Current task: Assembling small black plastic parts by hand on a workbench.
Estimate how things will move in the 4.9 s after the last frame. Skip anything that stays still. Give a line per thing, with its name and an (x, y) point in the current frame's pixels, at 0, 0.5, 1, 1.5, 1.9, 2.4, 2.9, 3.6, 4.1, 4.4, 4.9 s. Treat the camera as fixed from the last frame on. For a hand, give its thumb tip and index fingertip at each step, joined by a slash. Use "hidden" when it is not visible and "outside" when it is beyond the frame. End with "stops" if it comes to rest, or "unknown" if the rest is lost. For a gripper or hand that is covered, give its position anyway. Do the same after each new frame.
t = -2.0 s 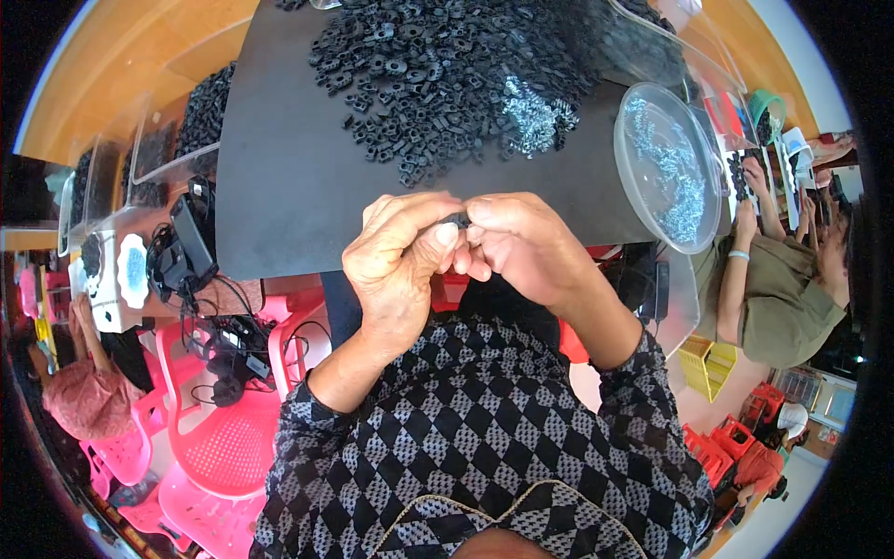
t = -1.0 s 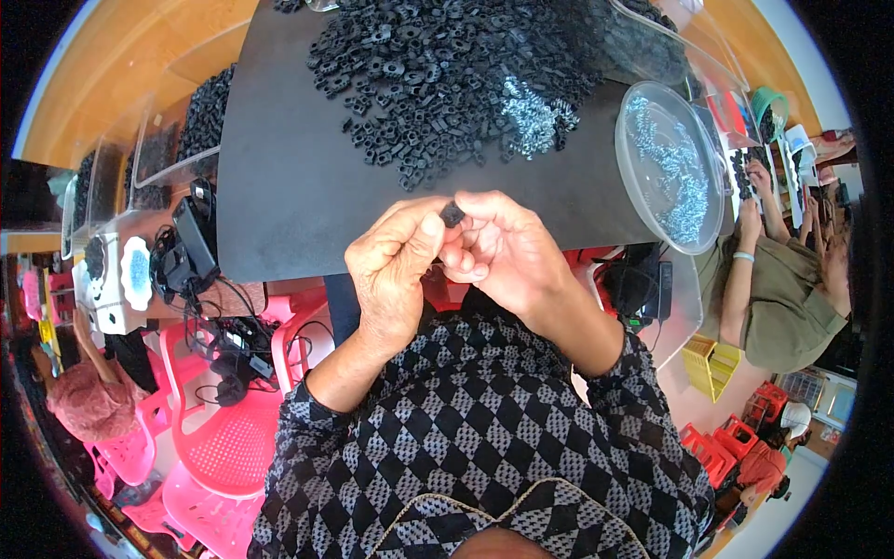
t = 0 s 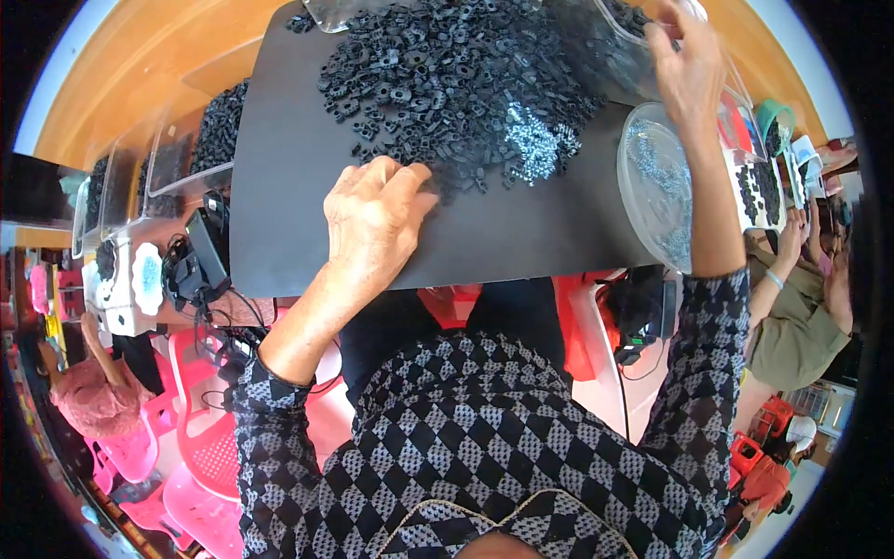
black plastic cord lock housing: hidden hidden hidden hidden hidden (458, 224) (466, 247) (457, 250) (460, 260) (452, 253) (446, 246)
small metal spring: hidden hidden hidden hidden hidden (505, 206) (481, 236) (462, 253) hidden hidden hidden
left hand: (422, 196)/(423, 174) (452, 177)/(459, 157) (434, 104)/(416, 97) (414, 94)/(406, 93) (445, 244)/(459, 227) (458, 232)/(462, 218) (468, 250)/(473, 222) (445, 239)/(454, 222) (458, 266)/(466, 248) (452, 256)/(455, 245) (446, 252)/(448, 239)
right hand: (666, 33)/(671, 12) (594, 157)/(596, 148) (555, 206)/(558, 197) (555, 200)/(557, 189) (530, 186)/(537, 181) (513, 220)/(520, 220) (490, 248)/(486, 251) (475, 262)/(474, 265) (472, 256)/(483, 268) (494, 210)/(503, 205) (495, 208)/(500, 198)

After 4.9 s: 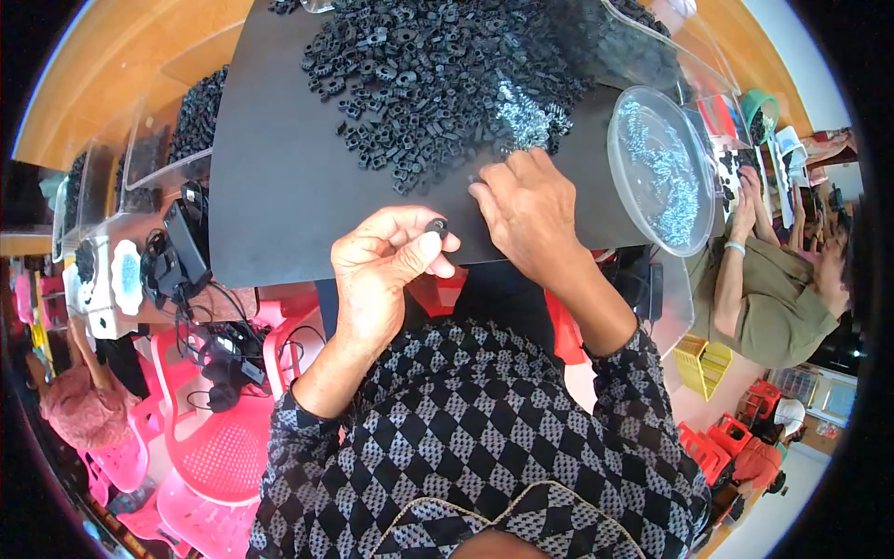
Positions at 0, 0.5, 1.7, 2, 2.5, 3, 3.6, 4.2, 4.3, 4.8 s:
black plastic cord lock housing: (437, 228) (429, 224) (451, 242) (455, 245) (461, 253) (464, 252) (469, 263) (476, 264) (468, 259) (390, 239)
small black plastic plunger: hidden hidden (467, 236) (470, 239) (475, 248) hidden hidden (487, 257) (479, 252) hidden
left hand: (438, 234)/(439, 220) (430, 230)/(431, 214) (454, 250)/(454, 237) (462, 253)/(457, 236) (460, 259)/(465, 244) (473, 254)/(472, 246) (478, 267)/(475, 256) (484, 272)/(489, 251) (476, 270)/(478, 236) (391, 246)/(387, 223)
right hand: (484, 189)/(490, 178) (483, 198)/(479, 183) (478, 240)/(474, 226) (482, 245)/(481, 241) (486, 254)/(484, 252) (488, 250)/(500, 255) (486, 271)/(506, 272) (492, 273)/(513, 274) (484, 269)/(504, 269) (410, 214)/(403, 155)

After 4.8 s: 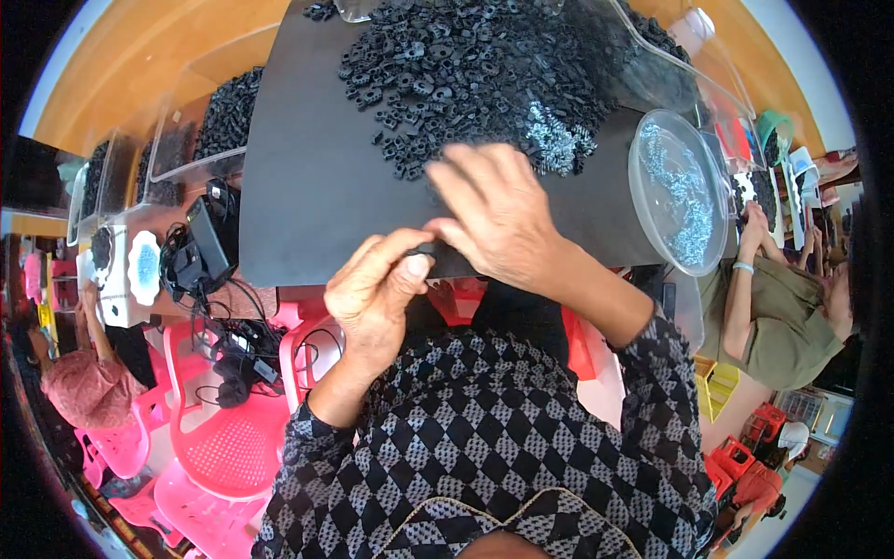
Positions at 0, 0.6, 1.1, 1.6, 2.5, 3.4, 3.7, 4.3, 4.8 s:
black plastic cord lock housing: (423, 249) (407, 236) (417, 231) (420, 231) (426, 231) (421, 226) (415, 221) (463, 211) (447, 205)
left hand: (424, 255)/(421, 234) (414, 242)/(407, 220) (422, 239)/(414, 213) unknown
right hand: (442, 226)/(440, 169) (415, 204)/(425, 182) (417, 188)/(428, 170) (418, 178)/(428, 165) (428, 188)/(435, 177) (415, 157)/(437, 151) (405, 135)/(432, 140) (597, 80)/(600, 114) (756, 185)/(752, 186)

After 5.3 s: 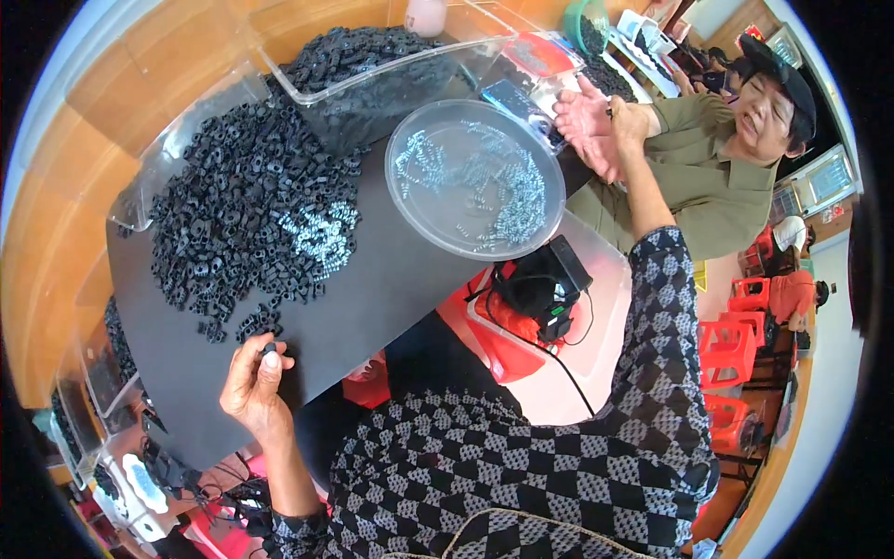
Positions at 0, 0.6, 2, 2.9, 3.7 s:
black plastic cord lock housing: (270, 348) (269, 350) (227, 370) (234, 363) (235, 364)
left hand: (274, 351)/(265, 335) (275, 353)/(266, 337) (234, 372)/(222, 354) (240, 366)/(228, 348) (241, 367)/(226, 349)
right hand: (611, 97)/(612, 107) (595, 99)/(603, 116) (276, 351)/(243, 305) (256, 309)/(265, 299) (237, 232)/(277, 240)

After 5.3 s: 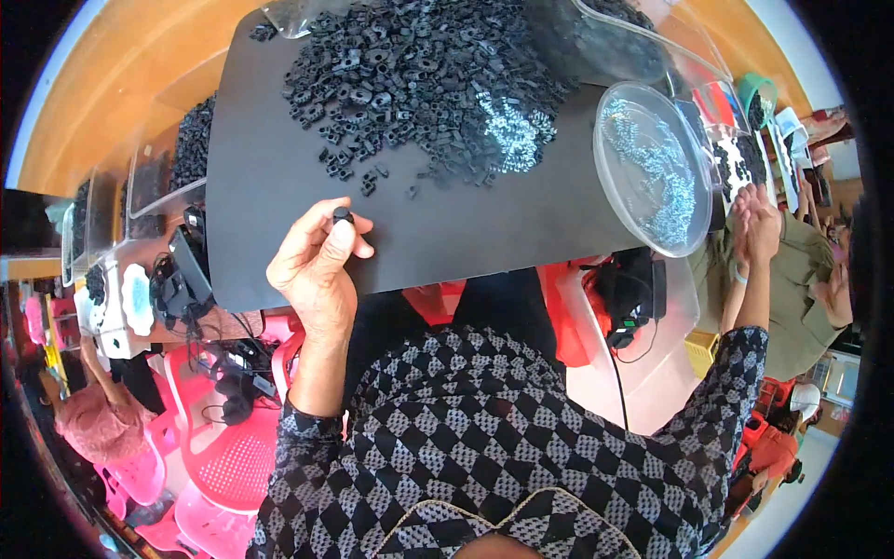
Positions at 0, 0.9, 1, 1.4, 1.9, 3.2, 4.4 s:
black plastic cord lock housing: hidden (424, 217) (435, 218) (448, 231) (450, 232) (450, 242) (442, 246)
right hand: (761, 207)/(752, 208) (490, 213)/(479, 176) (463, 231)/(454, 193) (471, 229)/(464, 206) (473, 216)/(467, 220) (472, 227)/(476, 237) (465, 239)/(476, 240)

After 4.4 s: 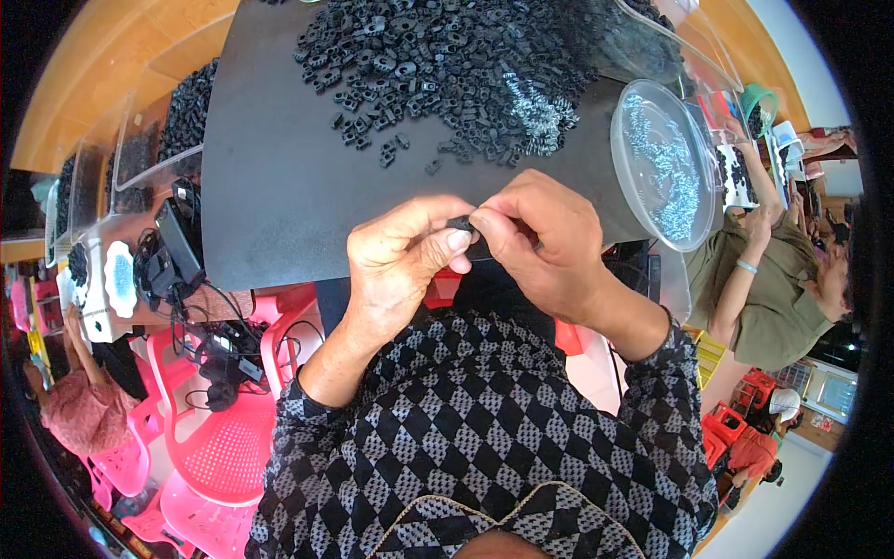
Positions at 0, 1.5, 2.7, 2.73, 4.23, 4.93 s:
black plastic cord lock housing: (460, 224) (457, 239) (455, 245) (455, 245) (458, 251) (455, 253)
left hand: (467, 236)/(467, 211) (462, 248)/(466, 229) (464, 251)/(459, 236) (465, 251)/(459, 237) (466, 258)/(461, 241) (472, 262)/(458, 246)
right hand: (484, 218)/(497, 219) (478, 234)/(488, 232) (477, 244)/(490, 239) (477, 244)/(489, 240) (481, 250)/(484, 241) (474, 253)/(475, 252)

